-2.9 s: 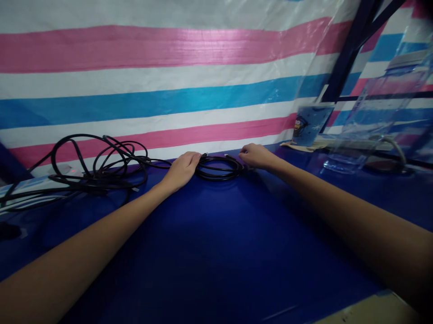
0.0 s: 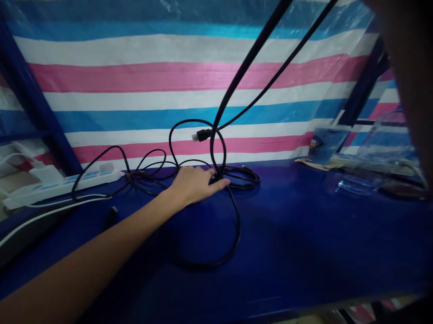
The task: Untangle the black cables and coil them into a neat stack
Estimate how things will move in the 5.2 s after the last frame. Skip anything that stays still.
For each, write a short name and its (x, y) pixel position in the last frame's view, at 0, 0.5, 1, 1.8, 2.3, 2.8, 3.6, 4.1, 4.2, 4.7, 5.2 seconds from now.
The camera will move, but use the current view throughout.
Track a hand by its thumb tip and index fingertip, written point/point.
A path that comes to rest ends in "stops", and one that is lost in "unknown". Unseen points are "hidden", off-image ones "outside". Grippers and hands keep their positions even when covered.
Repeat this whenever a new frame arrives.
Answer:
black HDMI cable: hidden hidden (240, 219) (245, 193) (248, 176) (263, 214) (236, 181) (232, 203) (233, 204) (237, 203) (232, 184)
left hand: (227, 181)/(208, 181) (180, 178)/(174, 183) (178, 185)/(169, 189) (173, 177)/(167, 185) (235, 126)/(257, 160) (247, 170)/(237, 174) (226, 149)/(216, 162) (204, 154)/(202, 164) (203, 154)/(202, 163) (206, 164)/(207, 172) (192, 155)/(187, 170)

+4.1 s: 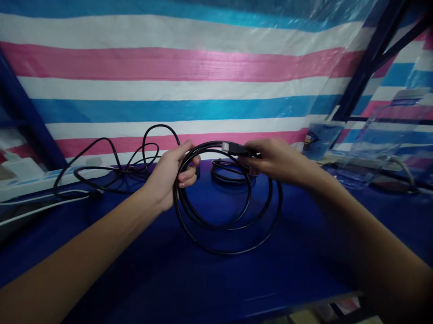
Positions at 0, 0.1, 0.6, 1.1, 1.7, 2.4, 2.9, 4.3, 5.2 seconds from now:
black HDMI cable: (227, 196) (228, 197) (232, 197) (228, 177) (217, 151) (227, 171) (230, 170) (202, 160) (221, 173)
left hand: (197, 144)/(195, 155) (196, 144)/(195, 154) (200, 155)/(200, 164) (185, 145)/(178, 161) (204, 138)/(183, 142) (209, 140)/(201, 170) (201, 127)/(195, 167) (165, 117)/(160, 142) (241, 165)/(222, 168)
right hand: (239, 161)/(244, 165) (237, 163)/(238, 162) (235, 159)/(236, 154) (247, 141)/(246, 144) (243, 143)/(251, 154) (246, 148)/(240, 150) (235, 159)/(229, 132) (255, 139)/(251, 153) (246, 159)/(235, 158)

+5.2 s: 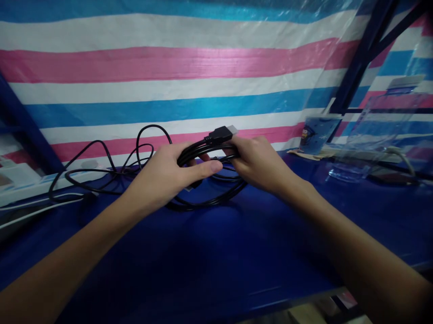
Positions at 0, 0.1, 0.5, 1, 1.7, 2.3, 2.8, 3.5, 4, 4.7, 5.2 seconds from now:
black HDMI cable: (208, 171) (210, 168) (200, 173) (197, 172) (202, 182) (209, 172) (210, 166) (229, 155) (228, 168) stops
left hand: (223, 162)/(208, 166) (222, 170)/(207, 167) (210, 165)/(201, 173) (181, 154)/(181, 144) (179, 168)/(195, 138) (193, 160)/(188, 161) (194, 155)/(186, 168) (215, 154)/(211, 157) (216, 165)/(208, 163) (212, 159)/(210, 160) (214, 158)/(212, 161)
right hand: (235, 156)/(224, 155) (229, 155)/(220, 156) (209, 159)/(199, 158) (208, 151)/(216, 158) (217, 160)/(213, 158) (224, 158)/(222, 162) (231, 157)/(230, 149) (242, 153)/(245, 160) (239, 165)/(240, 164) (237, 155)/(241, 157) (239, 153)/(244, 158)

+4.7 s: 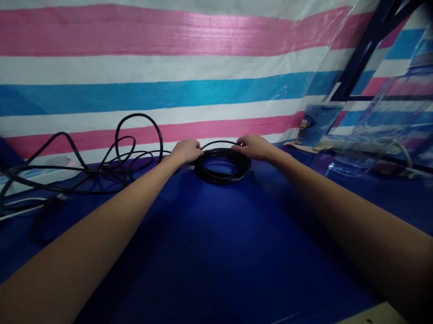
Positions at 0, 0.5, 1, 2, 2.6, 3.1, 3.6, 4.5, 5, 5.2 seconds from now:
black HDMI cable: (221, 161) (224, 161) (202, 171) stops
black HDMI cable: (108, 171) (108, 171) (108, 171) (118, 137) (114, 142) (128, 200) (109, 217) (113, 125) (193, 171) (191, 170)
left hand: (203, 154)/(201, 155) (205, 152)/(203, 156) (209, 150)/(200, 156) (123, 179)/(120, 170) (76, 177)/(96, 177) unknown
right hand: (231, 148)/(236, 150) (233, 146)/(239, 151) (236, 146)/(243, 152) (89, 53)/(79, 58) (96, 74)/(95, 91) (146, 157)/(151, 165) (160, 180)/(160, 175) (118, 103)/(122, 76) (201, 162)/(208, 179) (199, 151)/(200, 172)

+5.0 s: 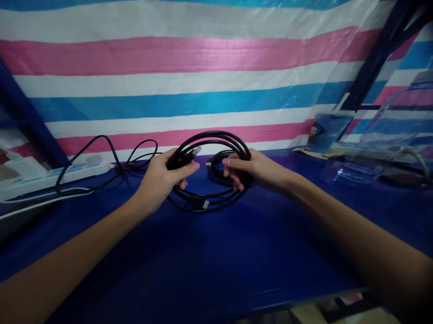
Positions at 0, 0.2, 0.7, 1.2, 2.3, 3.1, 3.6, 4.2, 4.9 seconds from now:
black HDMI cable: (208, 171) (207, 171) (199, 162) (199, 170) (205, 169) (203, 174) (203, 163) (201, 173) (233, 167)
left hand: (201, 165)/(193, 165) (194, 160)/(181, 176) (188, 154)/(158, 172) unknown
right hand: (222, 161)/(227, 175) (222, 153)/(220, 170) (219, 153)/(214, 162) (204, 153)/(188, 131) (227, 148)/(215, 139) (216, 166)/(212, 159) (224, 157)/(220, 150) (225, 164)/(222, 159) (253, 168)/(251, 170)

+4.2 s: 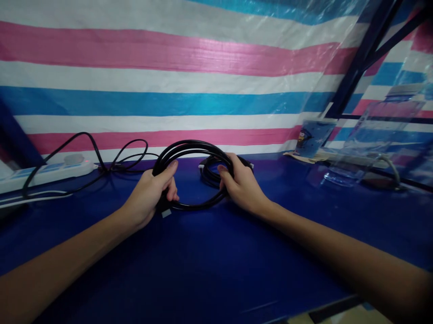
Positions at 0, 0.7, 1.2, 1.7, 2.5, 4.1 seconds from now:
black HDMI cable: (193, 176) (227, 168) (229, 158) (227, 163) (235, 162) (235, 162)
thinner black HDMI cable: (100, 165) (100, 165) (100, 165) (100, 165) hidden (161, 179)
left hand: (180, 160)/(166, 190) (213, 167)/(206, 170) (215, 161)/(207, 165) (221, 157)/(209, 162) unknown
right hand: (219, 166)/(215, 161) (246, 170)/(244, 172) (241, 159)/(246, 163) (235, 157)/(242, 159) (183, 137)/(184, 141) (178, 125)/(174, 126)

